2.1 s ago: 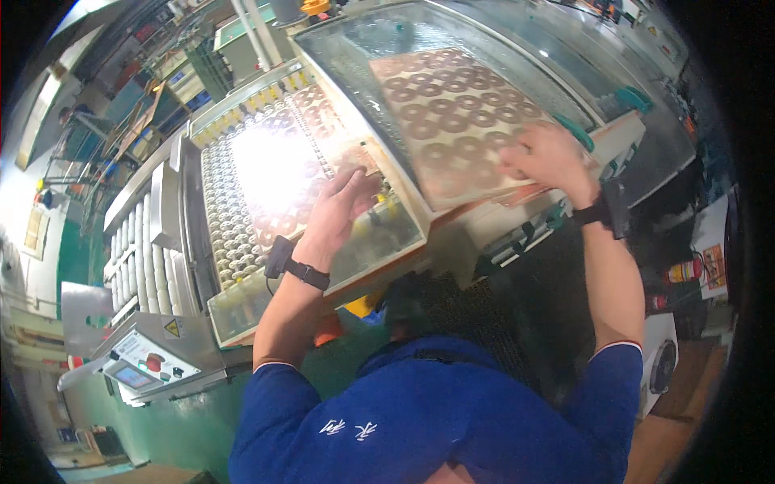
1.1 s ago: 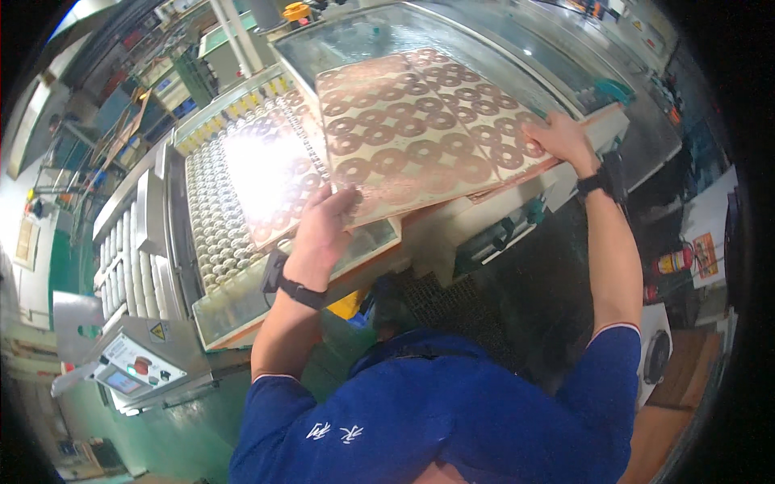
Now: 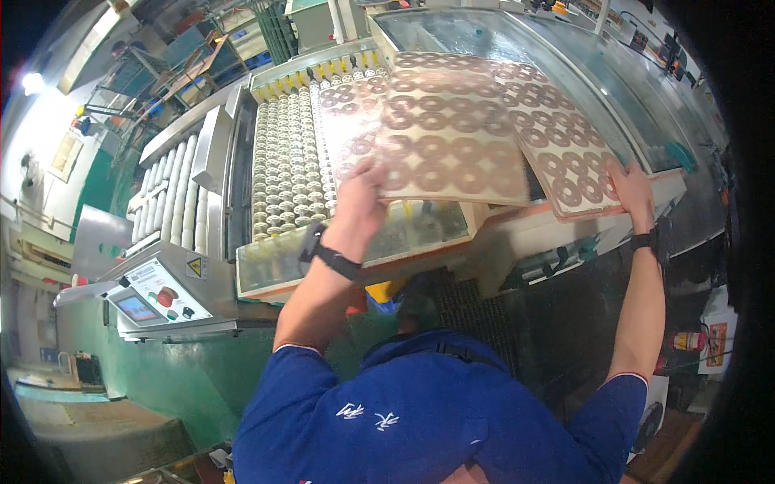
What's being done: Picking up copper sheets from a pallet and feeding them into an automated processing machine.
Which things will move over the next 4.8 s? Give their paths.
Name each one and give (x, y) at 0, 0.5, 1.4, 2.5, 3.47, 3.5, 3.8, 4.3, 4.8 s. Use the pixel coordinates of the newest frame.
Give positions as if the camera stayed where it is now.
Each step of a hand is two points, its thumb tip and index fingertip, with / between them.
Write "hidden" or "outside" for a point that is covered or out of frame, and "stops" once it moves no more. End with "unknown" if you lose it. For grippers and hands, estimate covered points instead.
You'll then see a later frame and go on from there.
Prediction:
ring-patterned copper sheet: (448, 131) (289, 146) (307, 139) (341, 131) stops
ring-patterned copper sheet: (551, 131) (551, 131) (551, 131) (505, 139) (506, 133) stops
left hand: (384, 167)/(389, 154) (258, 191)/(263, 184) (316, 189)/(295, 181) (439, 163)/(448, 157) (450, 175)/(458, 169) (449, 175)/(456, 170) (443, 174)/(453, 172) (454, 178)/(464, 170) (403, 163)/(397, 155)
right hand: (612, 162)/(628, 174) (612, 163)/(626, 180) (614, 163)/(627, 182) (583, 171)/(597, 166) (616, 168)/(628, 182) (616, 168)/(628, 183) (615, 164)/(628, 179) (604, 162)/(611, 165) (604, 164)/(614, 166)

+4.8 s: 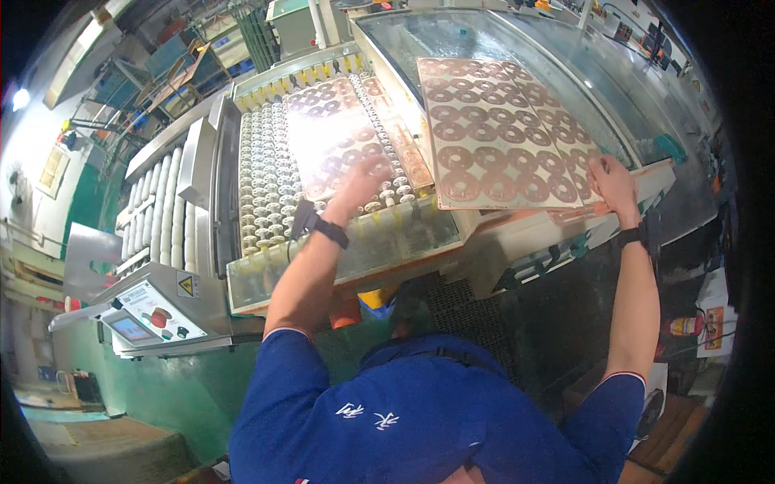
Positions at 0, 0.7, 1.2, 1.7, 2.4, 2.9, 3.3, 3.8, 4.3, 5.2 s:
ring-patterned copper sheet: (334, 136) (335, 127) (365, 125) stops
ring-patterned copper sheet: (496, 133) (496, 133) (494, 135) (493, 139) (287, 162) (295, 165) (300, 164) (307, 154) (335, 153) (335, 153)
ring-patterned copper sheet: (566, 131) (566, 131) (566, 131) (566, 131) (566, 131) (566, 131) (566, 131) (566, 131) (482, 133) (480, 138)
left hand: (388, 169)/(381, 162) (346, 172)/(331, 165) (433, 164)/(442, 156) (424, 173)/(432, 161) (250, 205)/(254, 199) (259, 213)/(264, 211) (289, 207)/(276, 196) (327, 205)/(311, 186) (411, 174)/(417, 158) (420, 186)/(427, 171)
right hand: (593, 160)/(602, 160) (591, 156)/(599, 158) (592, 156)/(599, 163) (592, 157)/(600, 159) (593, 155)/(601, 156) (594, 158)/(601, 157) (594, 157)/(601, 156) (590, 156)/(596, 164) (574, 161)/(593, 159) (602, 167)/(619, 184)

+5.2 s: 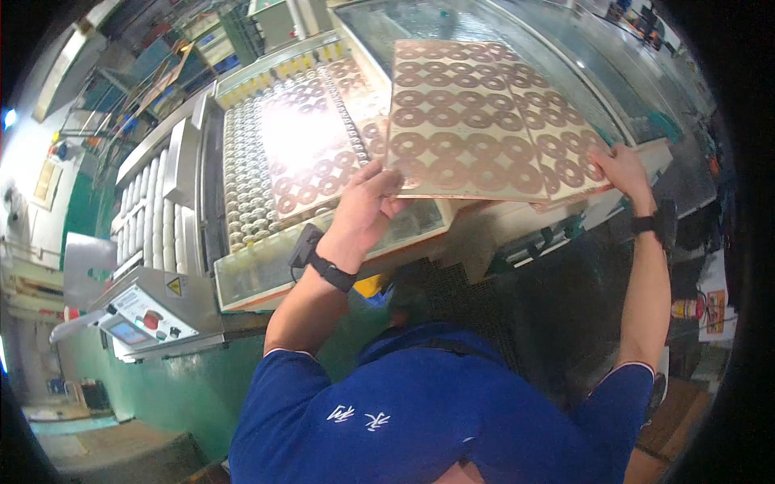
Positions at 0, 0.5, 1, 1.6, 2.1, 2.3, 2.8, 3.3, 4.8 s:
ring-patterned copper sheet: (309, 145) (309, 145) (309, 145) (327, 136) (361, 110) stops
ring-patterned copper sheet: (460, 121) (462, 118) (460, 118) (460, 118) (459, 120) (419, 120) (267, 144) (270, 146) (303, 135)
ring-patterned copper sheet: (545, 119) (545, 119) (545, 119) (545, 119) (545, 119) (545, 119) (545, 119) (545, 119) (470, 124)
left hand: (395, 174)/(403, 158) (407, 174)/(413, 160) (336, 169)/(324, 165) (331, 190)/(313, 175) (388, 161)/(403, 151) (341, 161)/(349, 146) (233, 196)/(234, 186) (267, 196)/(252, 189) (389, 166)/(395, 153)
right hand: (593, 147)/(612, 166) (593, 134)/(608, 152) (589, 131)/(601, 151) (589, 134)/(604, 153) (588, 135)/(603, 153) (588, 134)/(601, 152) (591, 137)/(604, 157) (591, 136)/(603, 156) (589, 144)/(607, 163)

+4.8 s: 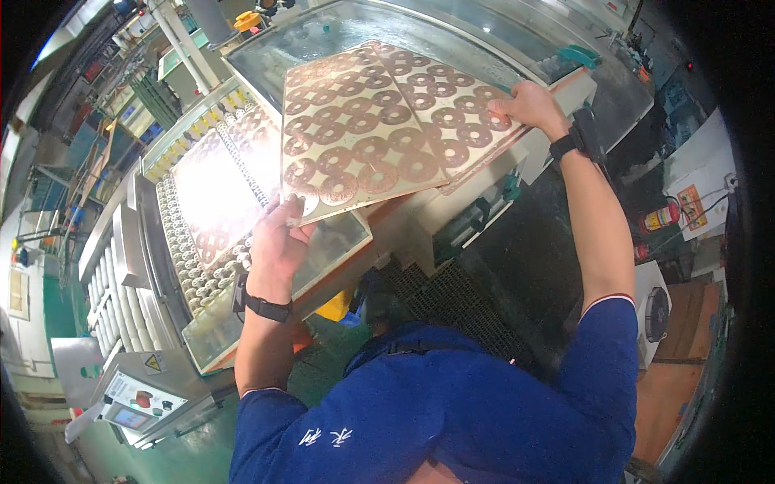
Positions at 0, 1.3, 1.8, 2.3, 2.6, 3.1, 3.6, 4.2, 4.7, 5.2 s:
ring-patterned copper sheet: (218, 196) (218, 196) (218, 196) (218, 196) (233, 176) (244, 170) (243, 167) (258, 146) stops
ring-patterned copper sheet: (354, 133) (343, 127) (348, 124) (354, 123) (354, 125) (354, 125) (354, 125) (294, 154) (203, 222) (207, 219)
left hand: (292, 199)/(296, 185) (310, 208)/(313, 191) (312, 208)/(316, 193) (303, 201)/(309, 186) (250, 209)/(234, 203) (255, 218)/(240, 221) (265, 198)/(253, 198) (238, 204)/(243, 190) (190, 271)/(191, 262) (198, 270)/(196, 270)

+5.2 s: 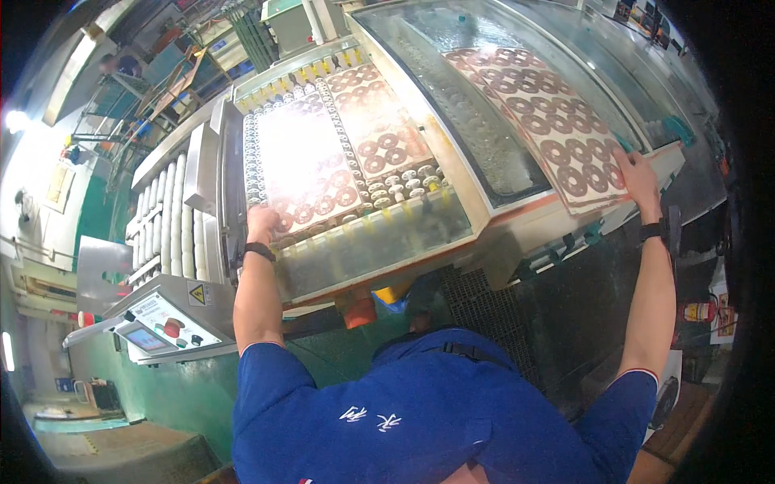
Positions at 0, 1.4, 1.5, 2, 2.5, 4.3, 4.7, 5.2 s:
ring-patterned copper sheet: (305, 162) (355, 150) (355, 150) (355, 150) (355, 150) (375, 137) (393, 129) (393, 129)
ring-patterned copper sheet: (541, 121) (499, 130) (495, 129) (503, 133) (502, 128) (497, 129) (498, 131) (344, 121)
left hand: (278, 208)/(275, 208) (434, 178)/(442, 160) (431, 178)/(437, 158) (444, 187)/(449, 175) (452, 190)/(458, 173) (372, 185)/(349, 171) (436, 175)/(448, 166) (290, 182)/(294, 169)
right hand: (619, 151)/(628, 165) (627, 168)/(639, 165) (629, 172)/(632, 167) (626, 155)/(638, 149) (611, 147)/(618, 154) stops

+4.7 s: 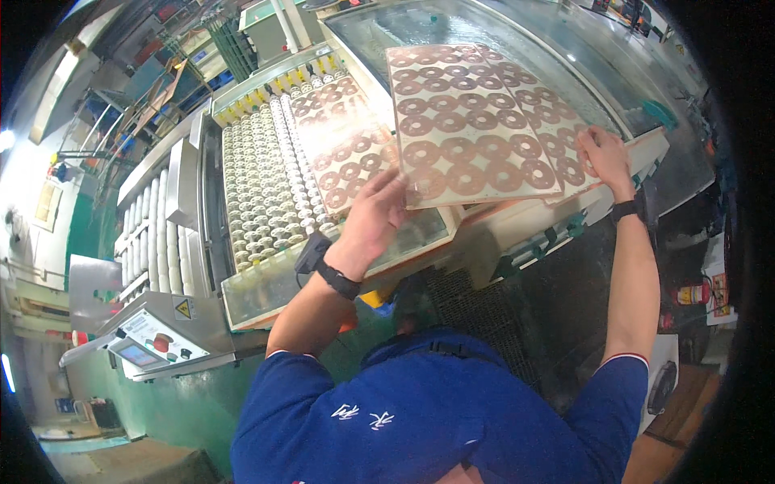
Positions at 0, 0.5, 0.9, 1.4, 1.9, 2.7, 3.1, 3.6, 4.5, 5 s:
ring-patterned copper sheet: (464, 126) (307, 131) (271, 161) (280, 154) (296, 149) (296, 149) (296, 149) (296, 149) hidden hidden
ring-patterned copper sheet: (545, 121) (545, 121) (545, 121) (545, 121) (545, 121) (478, 116) (455, 135) (442, 136) (594, 191) (587, 171)
left hand: (400, 178)/(412, 168) (258, 197)/(261, 184) (243, 218)/(247, 214) (292, 212)/(273, 198) (320, 189)/(307, 180) (438, 177)/(445, 165) (401, 196)/(408, 190) (362, 204)/(362, 183) (579, 220)/(579, 205) (589, 214)/(588, 207)
right hand: (584, 133)/(592, 133) (583, 134)/(589, 133) (583, 133)/(589, 129) (584, 134)/(592, 130) (584, 133)/(591, 134) (555, 130)/(562, 128) (550, 126)/(559, 135) (577, 153)/(586, 145) unknown

